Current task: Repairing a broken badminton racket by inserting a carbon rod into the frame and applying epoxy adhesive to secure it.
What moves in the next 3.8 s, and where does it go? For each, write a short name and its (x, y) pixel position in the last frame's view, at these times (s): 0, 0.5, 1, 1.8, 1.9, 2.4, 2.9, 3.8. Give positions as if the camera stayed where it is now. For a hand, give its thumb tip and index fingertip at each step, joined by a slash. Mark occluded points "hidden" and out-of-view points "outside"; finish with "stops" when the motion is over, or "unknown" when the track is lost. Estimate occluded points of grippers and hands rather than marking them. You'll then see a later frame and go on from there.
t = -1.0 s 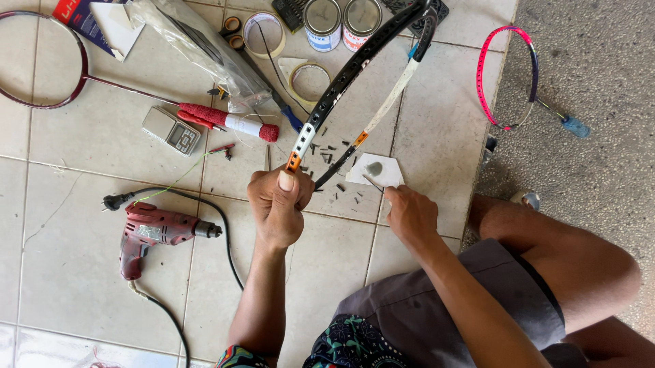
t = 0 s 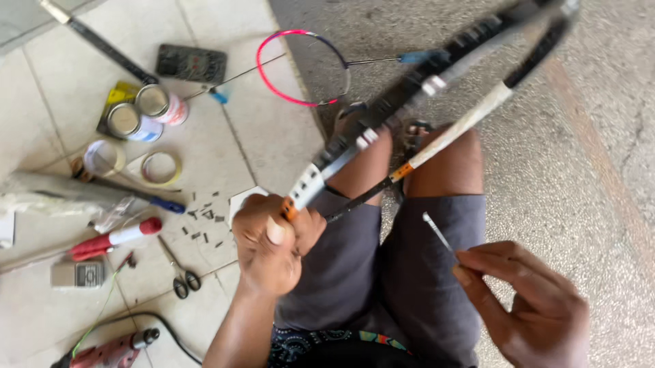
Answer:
black, white and orange badminton racket: (394, 102) (604, 182) (589, 183) (585, 164) (584, 168) (589, 177) (595, 185) (611, 201)
thin metal applicator stick: (440, 237) (467, 250) (452, 251) (438, 247) (438, 248) hidden hidden (432, 243)
left hand: (279, 225)/(288, 249) (472, 217)/(416, 238) (483, 210)/(432, 229) (487, 197)/(435, 219) (488, 198)/(435, 220) (487, 208)/(441, 228) (492, 214)/(444, 231) (499, 228)/(445, 238)
right hand: (453, 273)/(457, 260) (474, 267)/(476, 260) (460, 262)/(456, 260) (448, 258)/(443, 254) (445, 258)/(443, 253) (449, 263)/(442, 259) (449, 263)/(441, 261) (455, 266)/(442, 262)

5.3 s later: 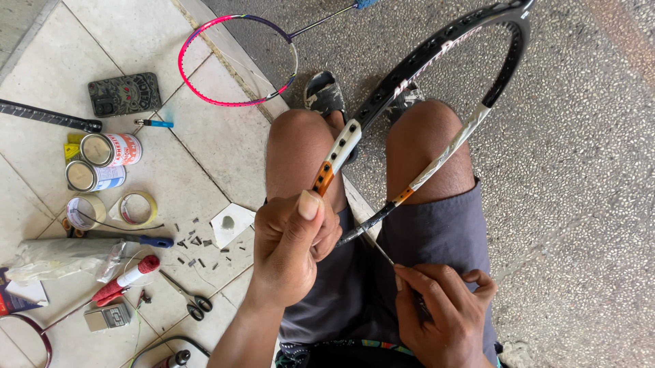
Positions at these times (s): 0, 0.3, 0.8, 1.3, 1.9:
black, white and orange badminton racket: (394, 84) (384, 82) (355, 70) (336, 60) (317, 53)
left hand: (312, 199)/(307, 242) (308, 196)/(304, 237) (293, 180)/(295, 229) (283, 173)/(289, 223) (274, 160)/(286, 212)

